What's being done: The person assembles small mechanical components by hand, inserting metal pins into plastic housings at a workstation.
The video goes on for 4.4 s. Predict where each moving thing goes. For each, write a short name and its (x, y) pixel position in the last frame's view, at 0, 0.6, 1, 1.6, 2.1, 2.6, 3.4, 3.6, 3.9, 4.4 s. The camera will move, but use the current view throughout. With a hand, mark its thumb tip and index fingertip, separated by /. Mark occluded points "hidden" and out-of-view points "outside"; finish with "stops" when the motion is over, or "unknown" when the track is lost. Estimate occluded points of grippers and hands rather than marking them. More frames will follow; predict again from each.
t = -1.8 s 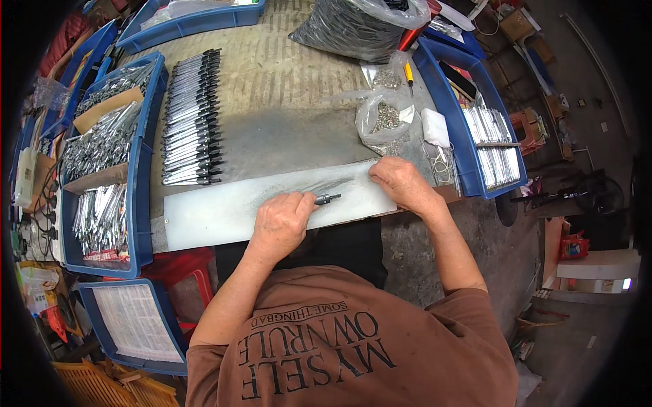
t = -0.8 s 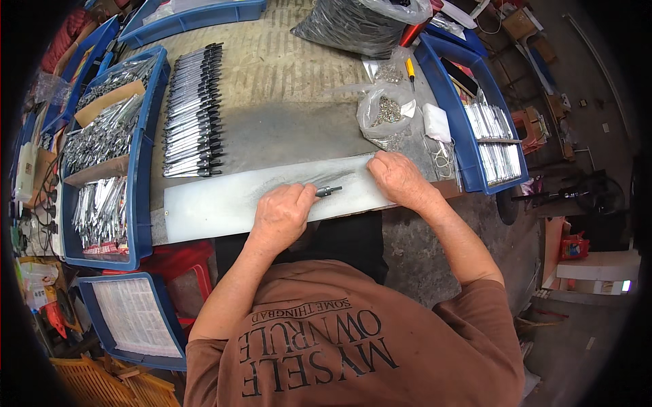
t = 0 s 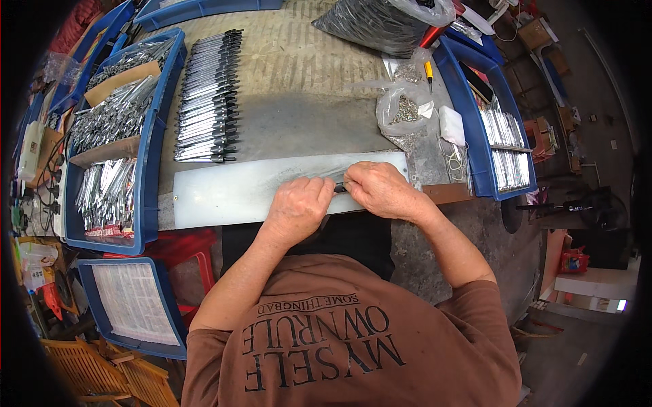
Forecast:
right hand: (350, 183)/(358, 184) (351, 183)/(354, 179) (347, 186)/(353, 182) (347, 178)/(361, 175) (410, 113)/(409, 108) (400, 118)/(400, 118) (404, 115)/(407, 116) (405, 113)/(409, 114) (408, 116)/(411, 116) (391, 158)/(394, 157)

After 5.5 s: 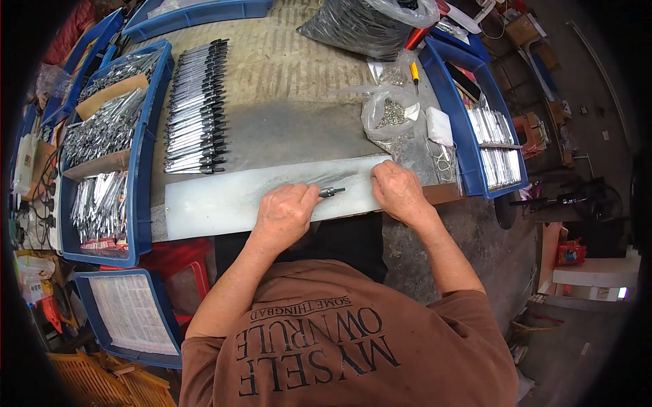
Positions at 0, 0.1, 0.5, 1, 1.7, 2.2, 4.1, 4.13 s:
right hand: (381, 178)/(382, 178) (381, 178)/(382, 176) (342, 195)/(346, 192) (340, 192)/(345, 191) (337, 193)/(341, 187) (339, 195)/(348, 183) (341, 188)/(341, 187) (340, 188)/(340, 187)

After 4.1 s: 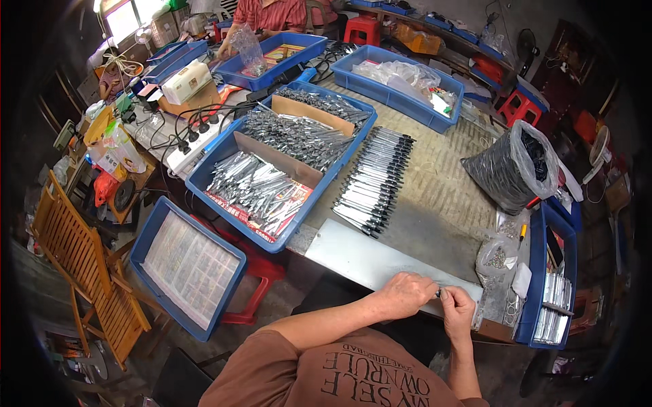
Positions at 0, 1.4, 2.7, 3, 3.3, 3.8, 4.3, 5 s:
metal compass with black head: (438, 292) (369, 179) (399, 136) (400, 136) (403, 134) hidden hidden hidden
left hand: (430, 294)/(428, 290) (366, 184)/(366, 177) (387, 138)/(398, 133) (389, 138)/(398, 134) (398, 138)/(402, 131) (362, 187)/(363, 170) (277, 198)/(274, 193) (282, 176)/(278, 174)
right hand: (443, 290)/(442, 290) (438, 287)/(438, 285) (432, 300)/(433, 297) (433, 299)/(434, 296) (433, 297)/(434, 294) (439, 291)/(439, 288) stops

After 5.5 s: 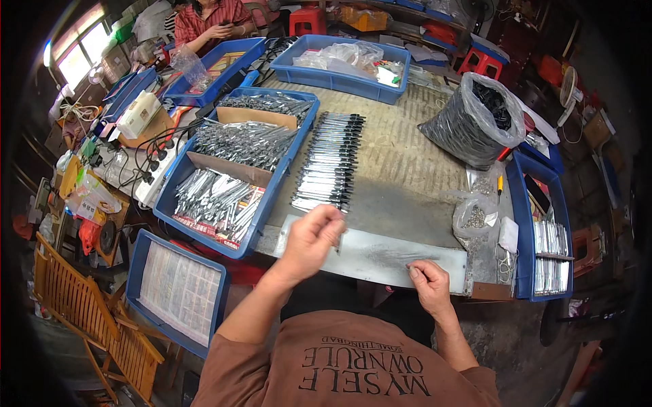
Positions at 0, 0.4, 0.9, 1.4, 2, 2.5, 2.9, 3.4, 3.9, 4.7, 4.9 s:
silver metal compass leg: (339, 232) (393, 260) (399, 261) (402, 260) (398, 260) (397, 259) (386, 257) (384, 262) stops
left hand: (340, 223)/(341, 219) (393, 249)/(392, 248) (398, 252)/(398, 251) (400, 254)/(407, 246) (399, 255)/(405, 249) (401, 257)/(405, 250) (392, 256)/(393, 256) (386, 257)/(387, 257) (388, 258)/(389, 260) unknown
right hand: (413, 267)/(412, 264) (398, 279)/(395, 277) (396, 280)/(395, 280) (400, 280)/(400, 281) (400, 279)/(399, 284) (400, 279)/(397, 284) (417, 278)/(415, 274) (537, 232)/(537, 230) (529, 239)/(531, 240) (533, 239)/(534, 240) (544, 228)/(544, 231)

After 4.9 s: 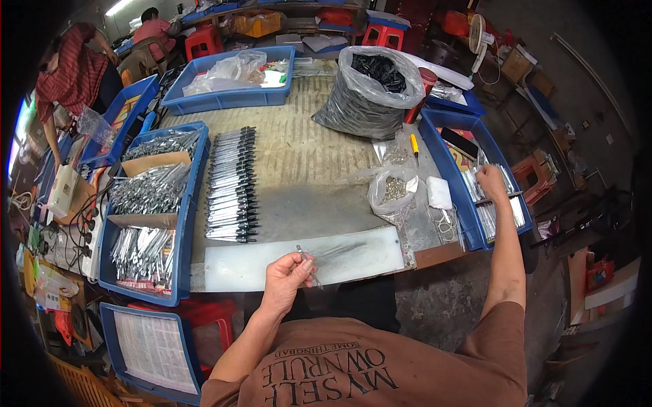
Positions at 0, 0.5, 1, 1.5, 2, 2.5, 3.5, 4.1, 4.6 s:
silver metal compass leg: (310, 267) (317, 268) (320, 273) (320, 272) (323, 274) (323, 273) (322, 274) (324, 300) (331, 261)
second silver metal compass leg: (479, 163) (356, 245) (329, 275) (327, 272) (328, 272) (326, 273) (326, 274) (327, 300) (333, 261)
left hand: (309, 260)/(311, 260) (317, 260)/(322, 264) (321, 264)/(326, 265) (321, 265)/(326, 266) (324, 267)/(330, 265) (325, 267)/(330, 264) (326, 267)/(330, 268) (334, 291)/(330, 292) (331, 263)/(330, 257)
right hand: (478, 173)/(479, 176) (363, 257)/(362, 254) (330, 284)/(330, 284) (329, 280)/(328, 277) (328, 280)/(327, 279) (327, 279)/(326, 279) (326, 279)/(326, 283) (335, 280)/(340, 278) (337, 252)/(338, 258)

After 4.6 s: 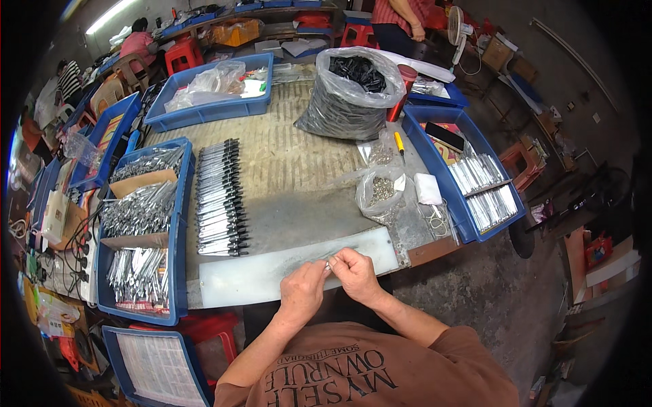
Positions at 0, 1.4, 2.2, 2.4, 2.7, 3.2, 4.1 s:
silver metal compass leg: (326, 268) (312, 256) (318, 261) (322, 266) (322, 270) (326, 274) hidden
second silver metal compass leg: (328, 268) (314, 258) (320, 264) (324, 268) (324, 273) (327, 277) hidden
black plastic compass head: hidden (381, 75) (342, 232) (340, 253) (338, 263) (336, 272) (336, 277)
left hand: (326, 269)/(325, 263) (310, 261)/(307, 256) (315, 267)/(310, 263) (318, 270)/(315, 266) (320, 274)/(316, 271) (324, 279)/(321, 273) (325, 283)/(321, 276)
right hand: (331, 258)/(333, 264) (381, 68)/(379, 69) (351, 221)/(346, 222) (350, 242)/(345, 243) (350, 253)/(345, 252) (345, 265)/(341, 262) (339, 282)/(336, 265)

